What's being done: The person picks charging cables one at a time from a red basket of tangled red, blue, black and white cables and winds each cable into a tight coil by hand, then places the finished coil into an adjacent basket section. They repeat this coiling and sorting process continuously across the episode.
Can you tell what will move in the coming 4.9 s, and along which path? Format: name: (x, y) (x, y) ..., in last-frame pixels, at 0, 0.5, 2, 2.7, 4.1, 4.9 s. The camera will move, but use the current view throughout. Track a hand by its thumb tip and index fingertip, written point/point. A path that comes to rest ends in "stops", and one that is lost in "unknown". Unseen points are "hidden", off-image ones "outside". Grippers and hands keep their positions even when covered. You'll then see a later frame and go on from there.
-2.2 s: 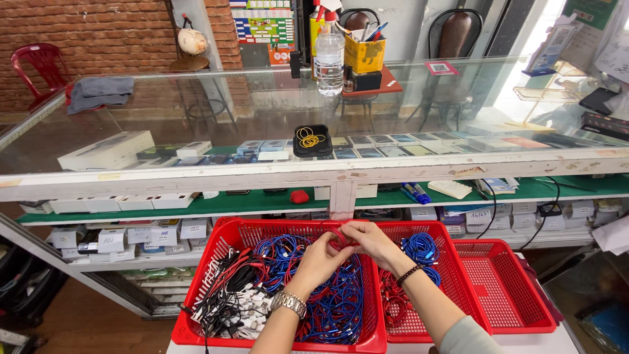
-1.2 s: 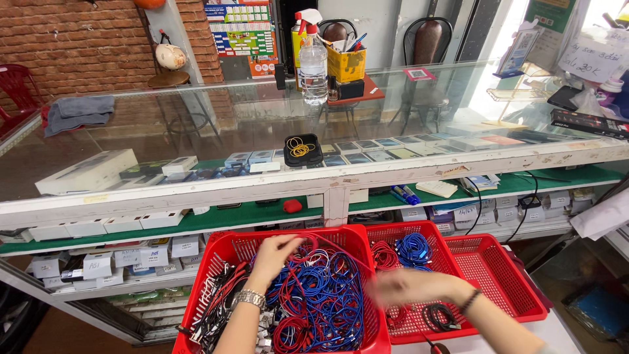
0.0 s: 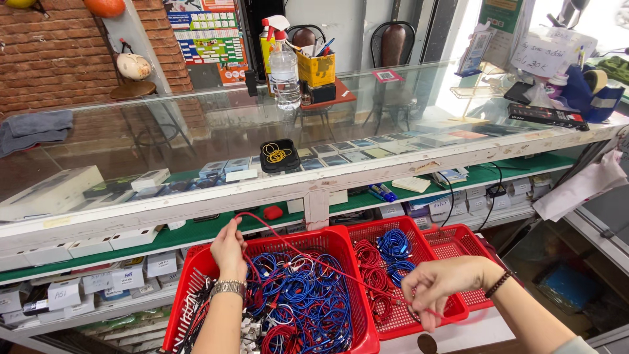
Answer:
red charging cable: (300, 251) (325, 232) (329, 225) (316, 237) (334, 257) (365, 259)
left hand: (233, 217)/(241, 215) (319, 228)/(325, 233) (318, 230)/(327, 244) (308, 220)/(319, 229) (344, 230)/(338, 243) (366, 238)/(365, 262)
right hand: (412, 301)/(416, 304) (334, 241)/(330, 225) (356, 202)/(352, 207) (332, 249)/(325, 257) (342, 270)/(333, 275) (376, 252)/(374, 251)

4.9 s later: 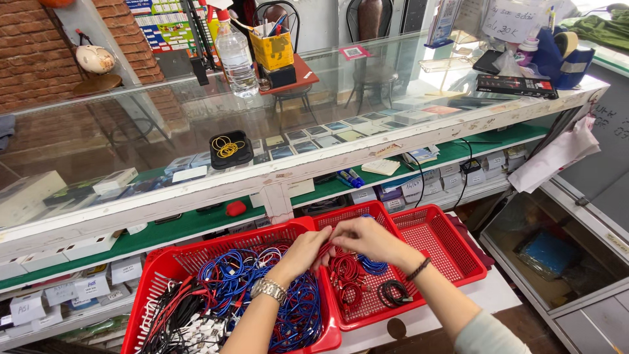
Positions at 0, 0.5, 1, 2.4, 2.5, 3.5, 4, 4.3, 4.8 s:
red charging cable: (326, 250) (348, 257) (347, 275) (345, 265) stops
blue charging cable: hidden hidden hidden (270, 260) (266, 243) (259, 251) (233, 247) (251, 242) (254, 231)
left hand: (327, 228)/(328, 252) (347, 235)/(351, 248) (342, 262)/(340, 263) (273, 255)/(266, 260) (268, 242)/(262, 244) (253, 252)/(261, 255) (180, 270)/(195, 270) (216, 243)/(233, 246) (252, 280)/(266, 305)
right hand: (337, 243)/(337, 241) (353, 249)/(344, 246) (346, 292)/(344, 289) (303, 262)/(302, 264) (302, 279)/(297, 278) (271, 249)/(270, 255) (347, 236)/(353, 245) (302, 269)/(304, 264) (268, 209)/(266, 220)

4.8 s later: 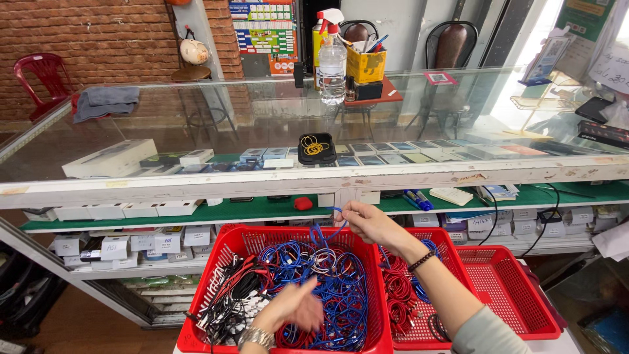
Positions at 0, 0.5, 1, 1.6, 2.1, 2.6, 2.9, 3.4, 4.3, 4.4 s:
blue charging cable: (327, 231) (349, 214) (365, 246) (347, 251) (342, 232) (336, 238) (344, 235) (343, 231) (372, 236) (381, 242)
left hand: (310, 277)/(316, 305) (344, 254)/(330, 218) (344, 254)/(348, 258) (346, 251)/(338, 249) (348, 252)/(347, 254) (320, 239)/(323, 239) (333, 227)/(335, 230) (307, 220)/(309, 221) (352, 229)/(356, 227) (373, 237)/(375, 237)
right hand: (345, 214)/(340, 224) (367, 184)/(360, 194) (417, 287)/(419, 269) (353, 239)/(359, 240) (343, 238)/(348, 237) (376, 242)/(381, 246) (337, 266)/(334, 260) (411, 271)/(400, 279) (415, 270)/(413, 253) (392, 258)/(387, 251)

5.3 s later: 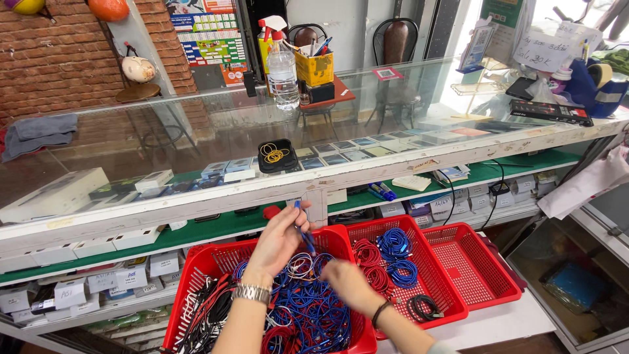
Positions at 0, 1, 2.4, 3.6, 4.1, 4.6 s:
blue charging cable: (305, 233) (324, 244) (334, 234) (342, 234) (362, 234) (403, 265)
left hand: (296, 209)/(310, 209) (320, 232)/(331, 253) (326, 216)/(338, 222) (329, 211)/(336, 232) (345, 216)/(353, 231) (388, 261)/(384, 260)
right hand: (324, 268)/(320, 277) (358, 212)/(351, 217) (336, 263)/(327, 272) (350, 228)/(341, 229) (370, 237)/(359, 234) (405, 256)/(399, 251)

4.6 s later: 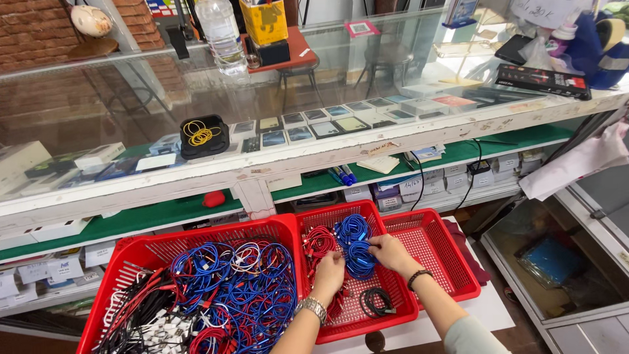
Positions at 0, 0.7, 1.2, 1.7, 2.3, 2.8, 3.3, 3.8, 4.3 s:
red charging cable: (210, 343) (210, 343) (210, 343) (210, 343) (222, 262) (245, 253) (244, 238) (244, 244) (217, 257)
left hand: (345, 252)/(342, 250) (352, 275)/(353, 266) (279, 230)/(287, 226) (192, 256)/(203, 250) (208, 247)/(226, 244) (225, 242)/(237, 239) (226, 239)/(235, 235) (217, 238)/(224, 237) (214, 237)/(228, 245)
right hand: (364, 246)/(360, 239) (365, 244)/(359, 235) (314, 221)/(316, 219) (232, 299)/(237, 295) (219, 228)/(224, 226) (252, 225)/(252, 212) (264, 219)/(257, 226) (254, 206)/(247, 210) (216, 277)/(217, 250)

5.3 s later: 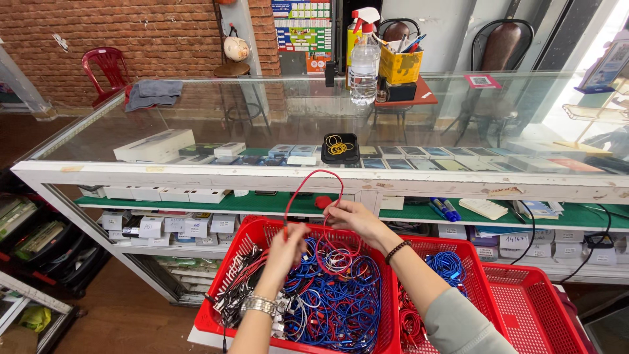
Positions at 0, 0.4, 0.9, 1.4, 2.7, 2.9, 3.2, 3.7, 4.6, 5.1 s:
red charging cable: (322, 216) (337, 239) (337, 230) (343, 265) (337, 223) (336, 239) (349, 249) (355, 254) (363, 209) (395, 224)
left hand: (300, 224)/(308, 231) (328, 218)/(330, 225) (299, 211)/(294, 220) (326, 217)/(323, 229) (327, 208)/(336, 220) (336, 220)/(340, 232) (341, 224)/(349, 241) (355, 241)/(360, 260) (360, 193)/(371, 196) (386, 207)/(392, 223)
right hand: (330, 208)/(325, 214) (326, 243)/(329, 257) (384, 238)/(384, 255) (396, 274)/(394, 251) (349, 248)/(340, 254) (348, 259)/(343, 267) (364, 235)/(357, 239) (372, 233)/(367, 238) (372, 260)/(357, 263) (411, 247)/(402, 254)

